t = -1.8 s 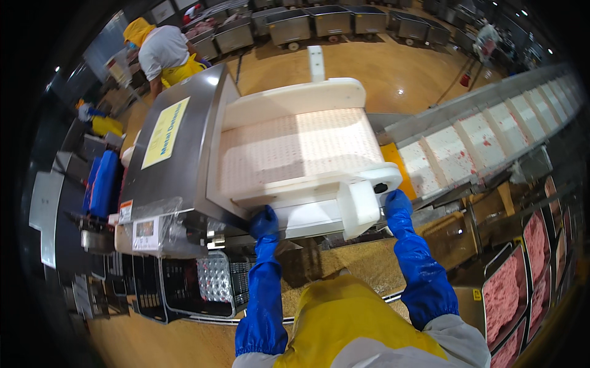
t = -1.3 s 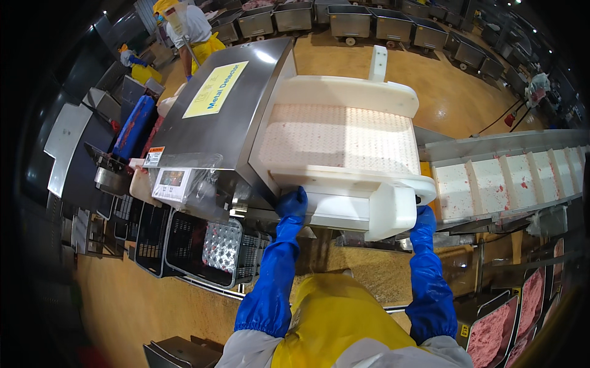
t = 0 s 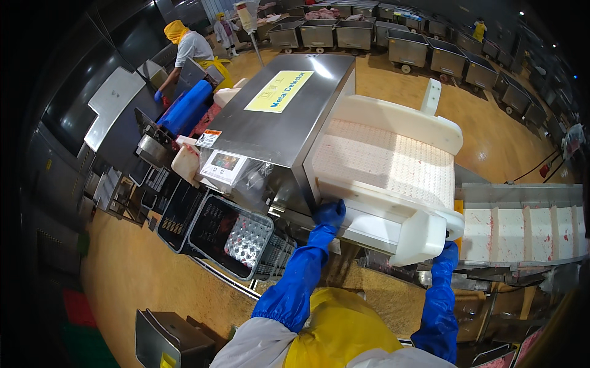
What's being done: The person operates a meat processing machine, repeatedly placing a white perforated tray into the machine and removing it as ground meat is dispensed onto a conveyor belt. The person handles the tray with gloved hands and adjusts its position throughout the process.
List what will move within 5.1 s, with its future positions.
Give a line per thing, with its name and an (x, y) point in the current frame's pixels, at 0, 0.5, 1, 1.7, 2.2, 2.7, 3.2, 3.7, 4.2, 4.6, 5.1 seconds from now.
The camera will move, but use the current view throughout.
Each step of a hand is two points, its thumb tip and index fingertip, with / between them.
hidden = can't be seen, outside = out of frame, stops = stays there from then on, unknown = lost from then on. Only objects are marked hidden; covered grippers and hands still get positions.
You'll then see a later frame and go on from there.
left hand: (343, 201)/(337, 211) (343, 201)/(336, 211) (341, 202)/(335, 212) (342, 201)/(336, 211) (342, 201)/(335, 210) (341, 201)/(334, 210) (341, 201)/(335, 210) (342, 202)/(335, 209) (337, 199)/(330, 208) (329, 195)/(320, 201) (326, 190)/(318, 195)
right hand: (446, 243)/(445, 247) (446, 243)/(445, 247) (446, 243)/(444, 248) (448, 243)/(446, 247) (448, 242)/(448, 247) (448, 242)/(447, 247) (448, 242)/(447, 246) (447, 243)/(446, 247) (444, 243)/(442, 247) (439, 242)/(438, 245) (451, 261)/(446, 265)

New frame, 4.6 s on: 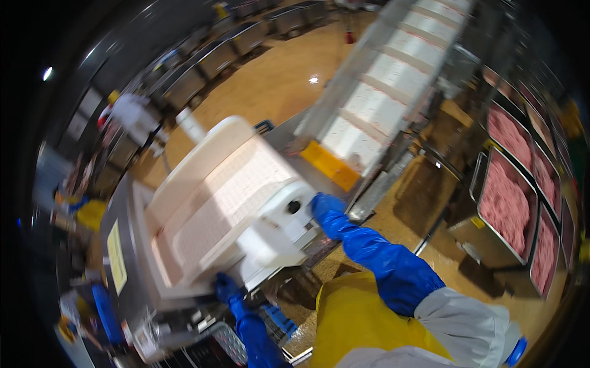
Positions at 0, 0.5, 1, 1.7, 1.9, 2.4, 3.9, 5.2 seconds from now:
left hand: (218, 273)/(222, 281) (215, 271)/(218, 277) (239, 300)/(243, 302) (348, 228)/(354, 238) (354, 225)/(361, 233) (390, 216)/(397, 222) (418, 267)/(426, 263) (325, 338)/(338, 335)
right hand: (315, 203)/(319, 204) (340, 203)/(343, 206) (442, 242)/(437, 250) (439, 159)/(439, 165) (453, 138)/(453, 140) (466, 87)/(466, 84) (394, 138)/(404, 153) (269, 177)/(271, 180)

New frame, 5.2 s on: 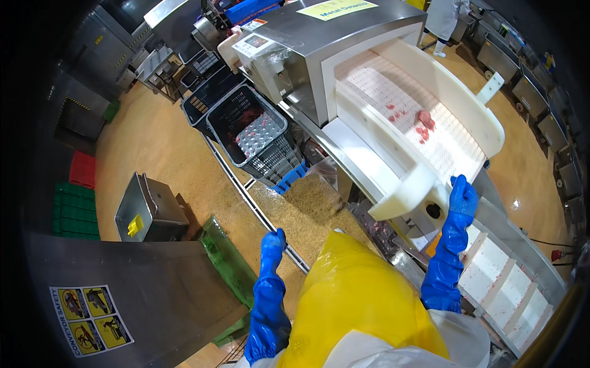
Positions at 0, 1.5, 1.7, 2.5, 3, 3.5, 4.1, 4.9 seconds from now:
left hand: (281, 230)/(284, 243) (346, 123)/(336, 136) (347, 124)/(337, 136) (343, 118)/(338, 127) stops
right hand: (460, 179)/(455, 180) (457, 180)/(453, 194) (457, 181)/(453, 195) (456, 177)/(452, 188) stops

